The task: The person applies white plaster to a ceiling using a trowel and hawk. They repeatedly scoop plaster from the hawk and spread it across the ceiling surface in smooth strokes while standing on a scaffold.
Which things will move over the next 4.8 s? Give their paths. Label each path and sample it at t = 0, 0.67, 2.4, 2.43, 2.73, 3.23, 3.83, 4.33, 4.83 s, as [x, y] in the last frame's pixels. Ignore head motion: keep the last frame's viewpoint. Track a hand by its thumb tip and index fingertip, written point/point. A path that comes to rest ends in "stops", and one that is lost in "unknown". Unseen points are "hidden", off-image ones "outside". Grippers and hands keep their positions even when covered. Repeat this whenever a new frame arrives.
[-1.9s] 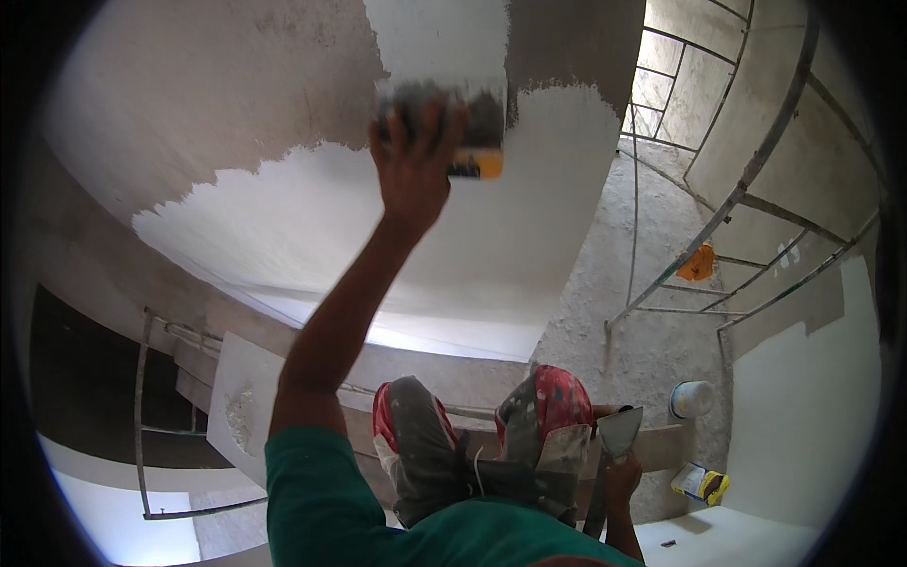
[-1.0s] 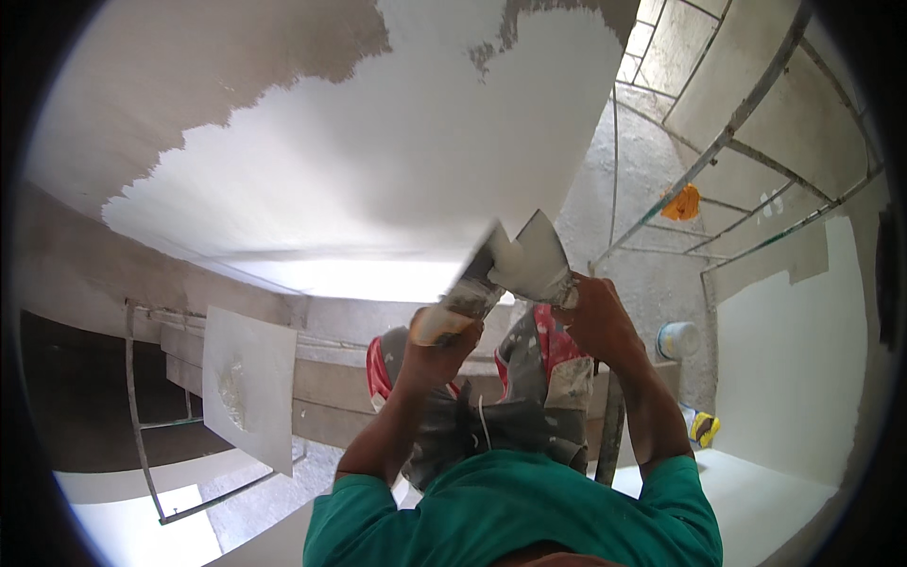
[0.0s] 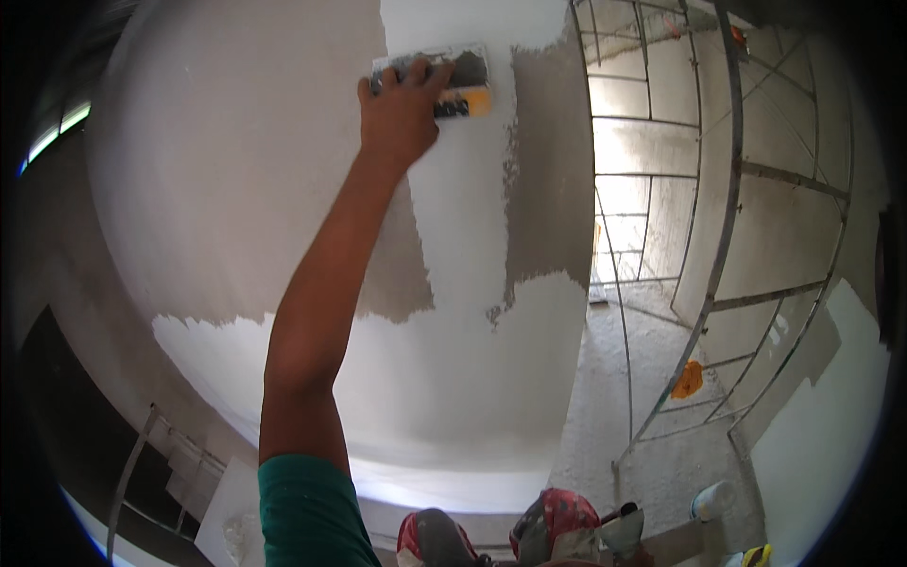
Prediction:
wide steel skimming blade with yellow and black grip: [432, 85] [416, 222] [461, 300] [448, 268] outside outside outside [476, 287] outside
small triangular putty knife: [624, 533] [600, 540] [678, 561] [671, 562] [671, 557] [742, 548] [742, 562] outside [732, 532]
left hand: [420, 112]/[448, 69] [436, 240]/[460, 180] [437, 324]/[464, 283] [432, 297]/[463, 250] outside unknown
right hand: [612, 553]/[629, 545] [631, 556]/[641, 551] outside outside outside outside outside unknown

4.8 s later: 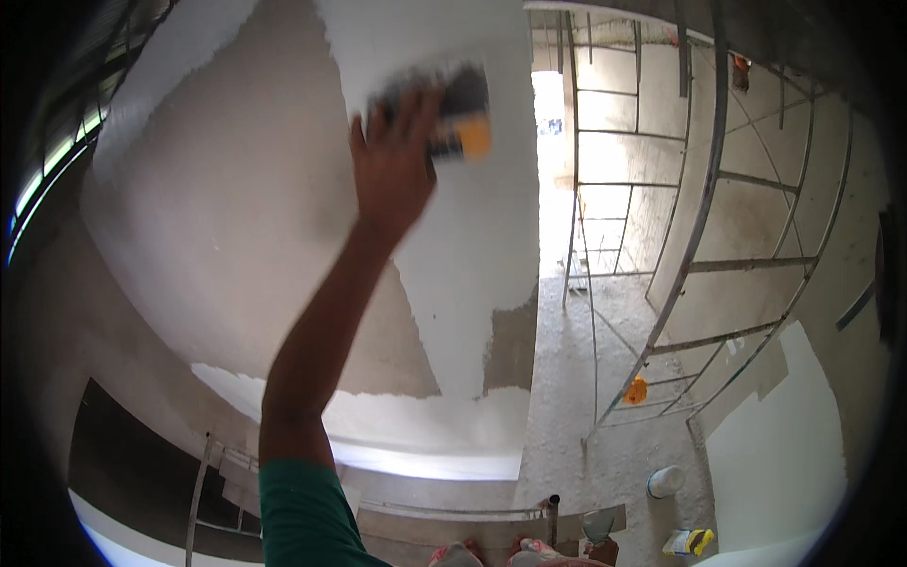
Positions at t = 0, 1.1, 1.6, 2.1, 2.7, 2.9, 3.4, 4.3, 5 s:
wide steel skimming blade with yellow and black grip: [432, 113] [463, 330] hidden hidden [440, 368] [451, 402] [430, 455] [400, 546] [384, 540]
small triangular putty knife: [598, 527] [615, 531] [601, 523] [605, 532] [616, 531] [619, 528] [517, 472] [496, 529] [481, 526]
left hand: [414, 147]/[436, 92] [455, 345]/[476, 321] [301, 9]/outside unknown
right hand: [587, 544]/[588, 543] [603, 553]/[605, 552] [591, 544]/[592, 538] [596, 554]/[597, 546] [607, 551]/[608, 548] [610, 545]/[611, 541] [525, 498]/[515, 486] [494, 547]/[504, 533] [480, 543]/[486, 537]

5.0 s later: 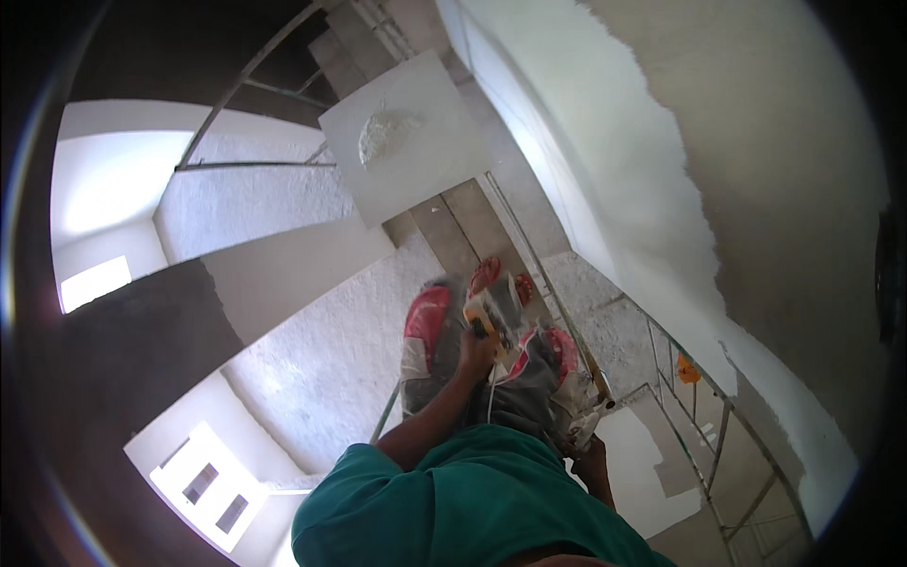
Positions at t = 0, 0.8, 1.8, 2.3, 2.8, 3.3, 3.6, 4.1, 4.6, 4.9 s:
wide steel skimming blade with yellow and black grip: [492, 318] [363, 175] [406, 148] [425, 130] [425, 166] [385, 144] [397, 142] [399, 134] [406, 160] [391, 139]
small triangular putty knife: [581, 430] [558, 222] [568, 218] [578, 227] [572, 222] [575, 225] [575, 229] [576, 230] [578, 227] [582, 234]
left hand: [493, 330]/[492, 331] [365, 189]/[361, 182] [404, 155]/[405, 148] [416, 139]/[419, 134] [420, 174]/[424, 161] [390, 156]/[391, 148] [402, 153]/[404, 145] [402, 149]/[404, 137] [405, 171]/[405, 163] [393, 152]/[394, 145]
right hand: [563, 447]/[569, 438] [550, 236]/[553, 232] [560, 231]/[564, 227] [571, 245]/[579, 238] [564, 240]/[569, 235] [565, 240]/[571, 235] [565, 247]/[575, 239] [563, 251]/[569, 242] [567, 247]/[578, 242] [574, 253]/[581, 247]

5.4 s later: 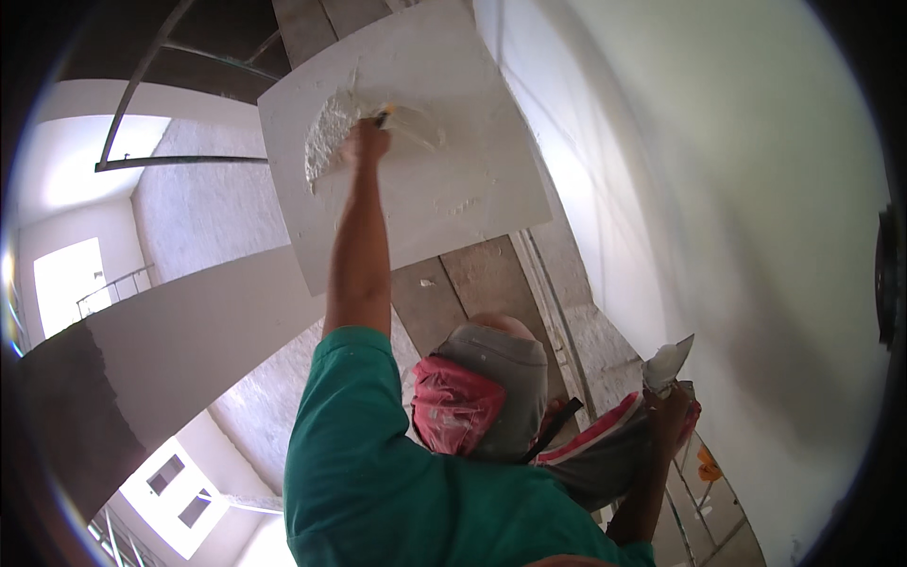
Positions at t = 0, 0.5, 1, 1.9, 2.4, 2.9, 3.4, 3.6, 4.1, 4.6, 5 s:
wide steel skimming blade with yellow and black grip: [376, 118] [426, 182] [366, 160] [382, 171] [543, 223] hidden hidden hidden hidden hidden hidden
small triangular putty knife: [666, 366] [662, 357] [666, 357] [507, 198] [680, 226] hidden hidden hidden hidden outside outside
left hand: [377, 134]/[377, 127] [420, 198]/[429, 170] [373, 176]/[377, 160] [392, 218]/[369, 176] [486, 228]/[583, 147] unknown
right hand: [642, 401]/[659, 380] [646, 389]/[652, 382] [648, 383]/[658, 375] [530, 244]/[535, 227] [689, 307]/[702, 268] unknown

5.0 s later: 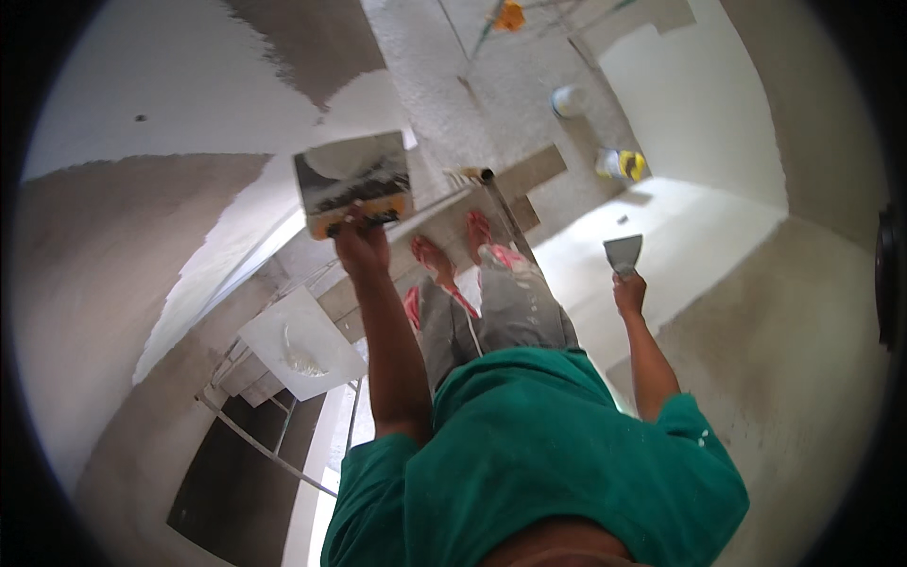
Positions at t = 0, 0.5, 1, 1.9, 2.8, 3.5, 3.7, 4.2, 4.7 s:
wide steel skimming blade with yellow and black grip: [354, 183] [386, 125] [380, 108] [341, 8] [363, 126] [281, 72] [355, 161] [337, 129] [362, 156]
small triangular putty knife: [624, 257] [632, 230] [637, 249] [626, 235] [644, 250] [626, 233] [632, 244] [641, 254] [628, 245]
left hand: [357, 207]/[342, 188] [393, 139]/[379, 131] [387, 116]/[372, 112] outside/[320, 3] [364, 136]/[357, 134] [274, 90]/[272, 85] [352, 168]/[341, 163] [330, 130]/[329, 129] [360, 160]/[353, 157]
right hand: [614, 279]/[619, 278] [629, 252]/[633, 252] [634, 268]/[637, 272] [621, 255]/[624, 258] [642, 273]/[644, 277] [623, 256]/[625, 259] [629, 267]/[632, 269] [638, 276]/[641, 279] [629, 269]/[632, 272]

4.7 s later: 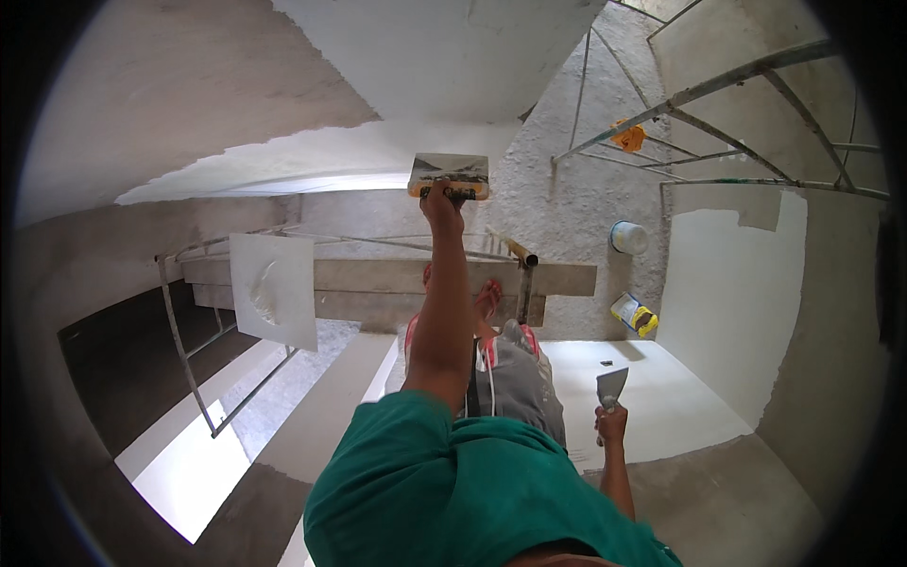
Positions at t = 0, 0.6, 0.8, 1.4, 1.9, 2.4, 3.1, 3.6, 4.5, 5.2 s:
wide steel skimming blade with yellow and black grip: [449, 176] [473, 92] outside [503, 162] [518, 120] [499, 169] [532, 88] outside [487, 375] [441, 295]
small triangular putty knife: [611, 388] [604, 379] [611, 364] [608, 405] [605, 396] [605, 390] [603, 380] [608, 371] [575, 290] [532, 180]
left hand: [446, 178]/[441, 170] [457, 70]/[461, 71] outside [500, 164]/[492, 156] [510, 106]/[505, 105] [490, 170]/[484, 162] [523, 64]/[520, 65] unknown
right hand: [599, 409]/[601, 412] [591, 399]/[593, 399] [594, 385]/[596, 389] [593, 423]/[595, 426] [590, 416]/[593, 418] [590, 410]/[592, 411] [590, 399]/[592, 401] [593, 392]/[595, 395] [607, 342]/[611, 320] [512, 259]/[520, 219]

